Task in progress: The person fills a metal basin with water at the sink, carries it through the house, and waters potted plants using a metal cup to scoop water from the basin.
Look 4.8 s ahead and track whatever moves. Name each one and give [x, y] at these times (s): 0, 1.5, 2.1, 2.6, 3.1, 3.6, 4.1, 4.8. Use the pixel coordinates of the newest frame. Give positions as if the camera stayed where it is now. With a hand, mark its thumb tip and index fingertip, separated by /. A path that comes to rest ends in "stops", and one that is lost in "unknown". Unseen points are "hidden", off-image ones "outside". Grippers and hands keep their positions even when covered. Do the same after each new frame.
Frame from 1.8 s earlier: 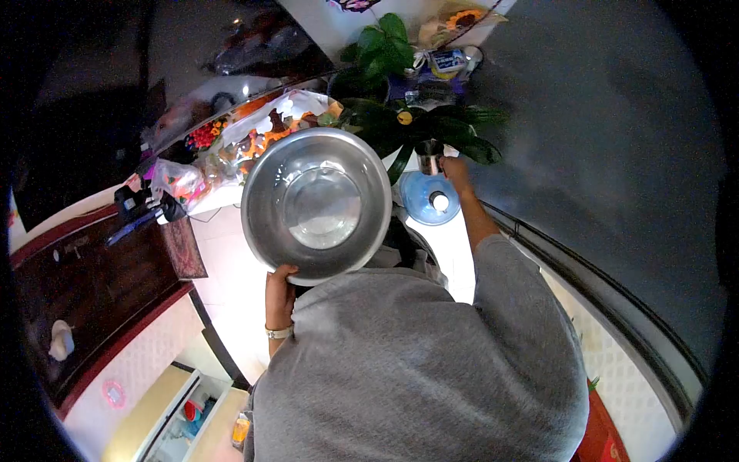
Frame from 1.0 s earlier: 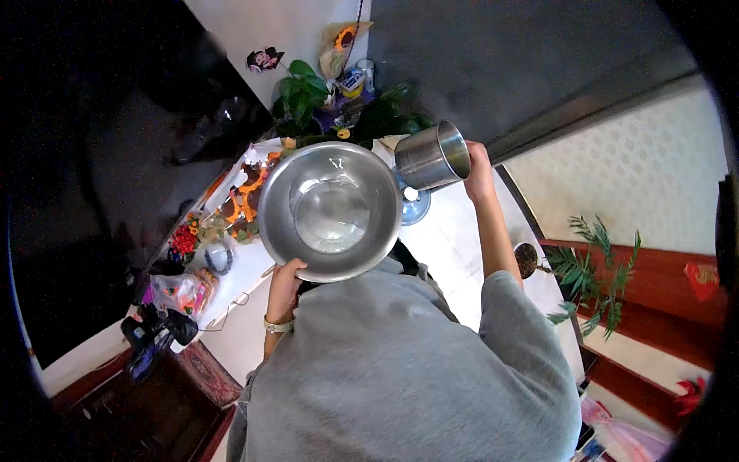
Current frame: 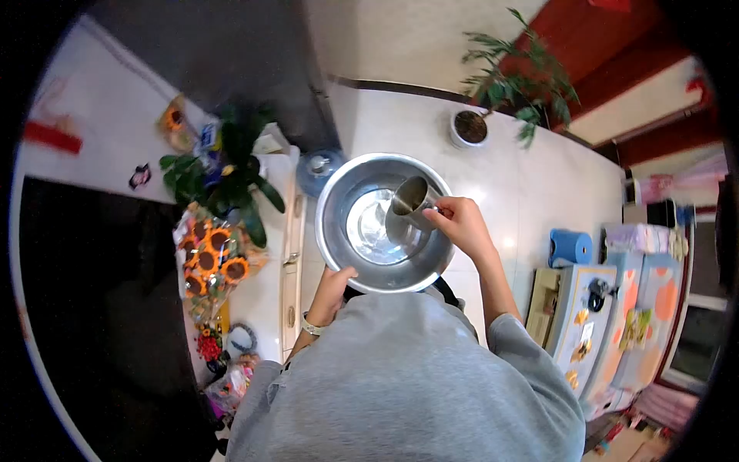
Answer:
large metal basin: [385, 223] [502, 147] [471, 134] [462, 147] [457, 150] [451, 148] [454, 153] [451, 155]
metal cup with handle: [415, 202] [518, 132] [503, 119] [484, 126] [483, 131] [477, 138] [480, 141] [485, 133]
left hand: [355, 272]/[355, 254] [478, 159]/[475, 151] [451, 144]/[448, 141] [450, 158]/[446, 155] [447, 162]/[442, 158] [444, 161]/[439, 159] [448, 168]/[442, 166] [444, 169]/[440, 168]
right hand: [430, 214]/[443, 219] [529, 147]/[531, 153] [513, 132]/[514, 137] [495, 133]/[495, 136] [491, 135]/[491, 137] [482, 139]/[483, 141] [480, 140]/[482, 142] [476, 135]/[480, 137]

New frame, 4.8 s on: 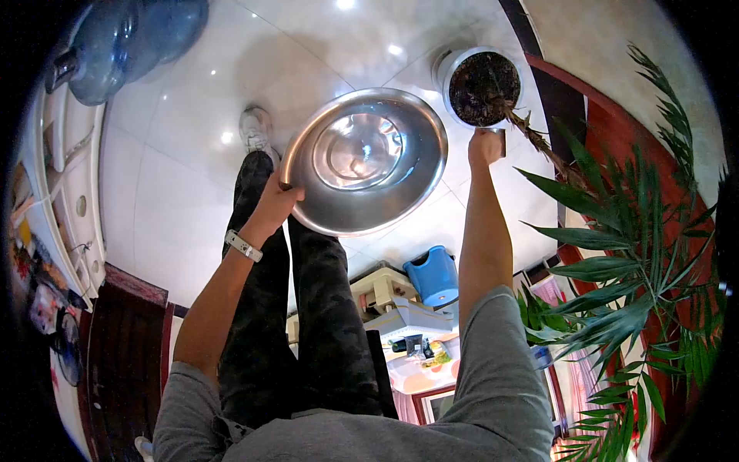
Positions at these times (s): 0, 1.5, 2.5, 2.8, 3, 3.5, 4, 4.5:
large metal basin: [363, 162] [401, 440] outside outside outside [448, 454] [507, 421] [538, 392]
metal cup with handle: [494, 142] outside outside outside outside [446, 460] [504, 435] [532, 403]
left hand: [303, 191]/[305, 170] outside/[314, 461] outside outside outside outside/[451, 459] [516, 427]/[517, 420] [545, 396]/[546, 393]
right hand: [479, 126]/[481, 134] outside outside outside outside [454, 459]/[447, 457] [504, 437]/[499, 434] [528, 407]/[525, 405]

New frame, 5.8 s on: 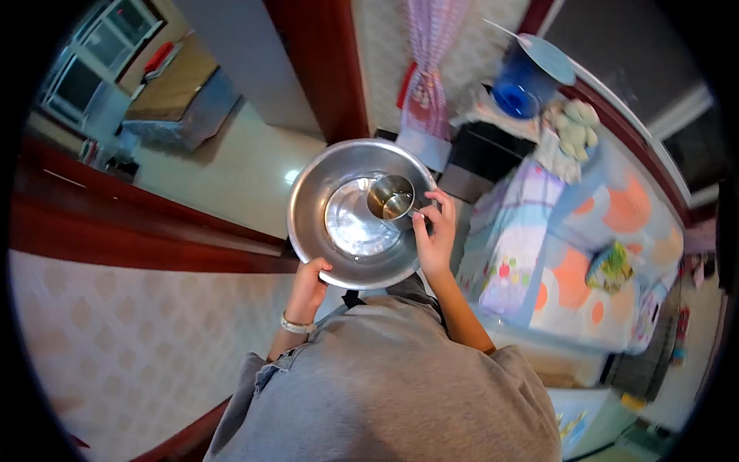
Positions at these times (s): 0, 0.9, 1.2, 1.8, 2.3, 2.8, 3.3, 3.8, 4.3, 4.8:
large metal basin: [363, 214] [243, 85] [210, 73] [163, 67] [136, 89] [114, 109] [100, 126] [90, 132] [93, 123] [93, 118]
metal cup with handle: [391, 201] [259, 68] [220, 60] [167, 58] [140, 79] [116, 102] [101, 119] [91, 125] [94, 117] [95, 112]
left hand: [326, 265]/[327, 252] [237, 115]/[236, 114] [208, 92]/[208, 93] [166, 79]/[165, 81] [137, 97]/[137, 99] [116, 118]/[116, 119] [101, 132]/[102, 133] [89, 140]/[90, 140] [92, 132]/[93, 132] [92, 124]/[92, 124]
right hand: [419, 216]/[423, 216] [274, 58]/[278, 61] [232, 50]/[236, 50] [174, 49]/[177, 49] [144, 71]/[146, 70] [118, 96]/[120, 95] [103, 113]/[104, 113] [93, 120]/[94, 120] [96, 113]/[97, 113] [97, 109]/[98, 109]

